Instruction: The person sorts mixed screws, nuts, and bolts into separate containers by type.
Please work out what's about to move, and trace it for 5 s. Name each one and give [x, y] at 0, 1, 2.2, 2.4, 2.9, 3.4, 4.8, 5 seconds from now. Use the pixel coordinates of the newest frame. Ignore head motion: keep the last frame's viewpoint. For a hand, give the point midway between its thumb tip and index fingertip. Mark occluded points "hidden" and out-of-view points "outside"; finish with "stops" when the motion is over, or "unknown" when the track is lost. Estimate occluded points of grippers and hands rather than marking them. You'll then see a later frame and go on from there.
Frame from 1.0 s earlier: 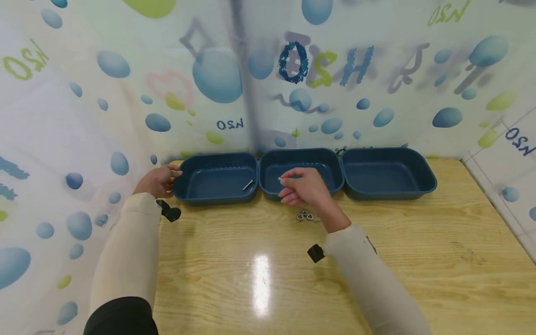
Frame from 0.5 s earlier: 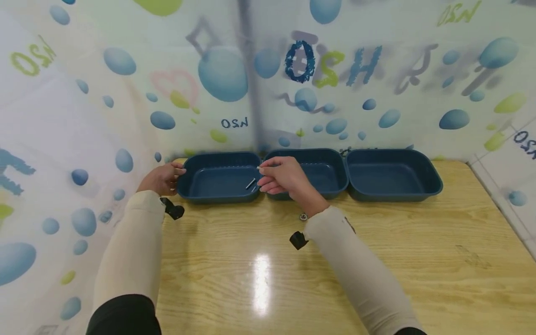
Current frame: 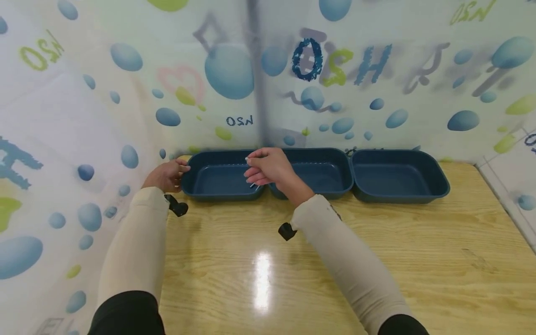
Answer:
thin silver screw: [247, 159] [230, 184] [230, 184] hidden hidden hidden hidden hidden
left hand: [185, 166] [186, 166] [229, 142] [239, 147] [258, 156] [260, 164] stops
right hand: [243, 159] [256, 156] [299, 159] [300, 167] [302, 191] [314, 209] [311, 218] [311, 218]

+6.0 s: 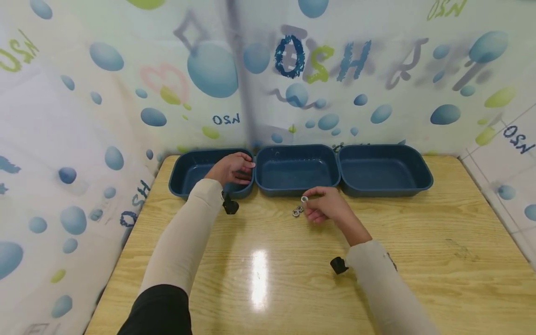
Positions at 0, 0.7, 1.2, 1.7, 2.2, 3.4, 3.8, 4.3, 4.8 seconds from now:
silver hex nut: [304, 199] [307, 171] [307, 180] hidden hidden hidden hidden hidden hidden
right hand: [299, 199] [301, 172] [305, 161] [303, 162] [303, 165] [298, 190] [293, 199] [289, 209] [289, 213]

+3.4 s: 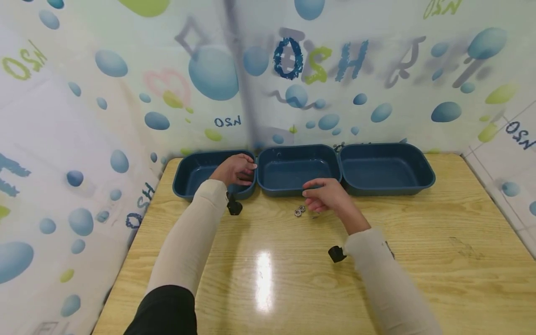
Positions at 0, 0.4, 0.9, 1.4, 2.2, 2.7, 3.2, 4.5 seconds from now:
silver hex nut: [297, 213] [297, 213] [297, 213] [297, 213] [297, 213] [297, 211] [298, 209] [302, 159]
right hand: [299, 190] [294, 199] [290, 209] [291, 213] [291, 214] [291, 215] [290, 212] [294, 160]

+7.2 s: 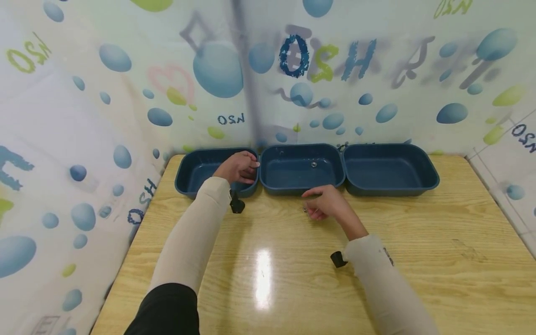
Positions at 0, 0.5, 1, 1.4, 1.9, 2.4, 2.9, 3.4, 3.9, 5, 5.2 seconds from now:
silver hex nut: [306, 209] [306, 209] [306, 208] [305, 207] [302, 192] [307, 169] hidden hidden hidden hidden hidden
left hand: [253, 163] [253, 162] [253, 162] [253, 163] [253, 163] [253, 163] [253, 163] [253, 162] [255, 145] [320, 195] [317, 205]
right hand: [299, 201] [300, 209] [300, 210] [299, 210] [296, 193] [302, 170] [305, 165] [308, 159] [329, 140] [435, 142] [435, 154]

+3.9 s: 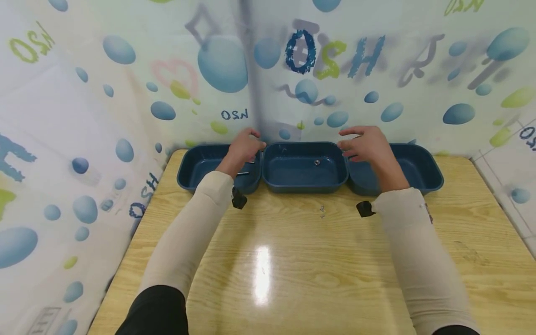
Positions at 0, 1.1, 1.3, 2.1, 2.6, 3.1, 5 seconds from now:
tiny silver fastener: [322, 216] [322, 216] [322, 216] [322, 216] [323, 210] [322, 209] [387, 165]
left hand: [259, 141] [324, 194] [320, 203] [320, 217] [318, 217] [317, 217] [385, 164]
right hand: [334, 138] [442, 142] [440, 154] [428, 164] stops

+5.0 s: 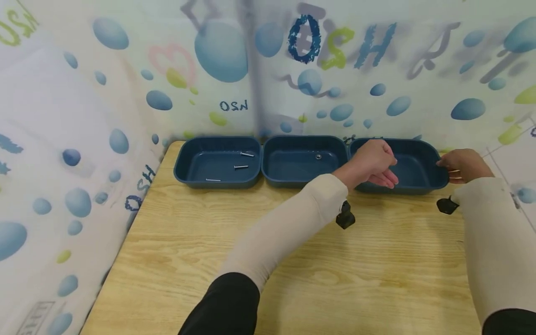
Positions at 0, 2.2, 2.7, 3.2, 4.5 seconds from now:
left hand: [391, 162] [333, 193] [321, 205] [317, 207] [326, 206]

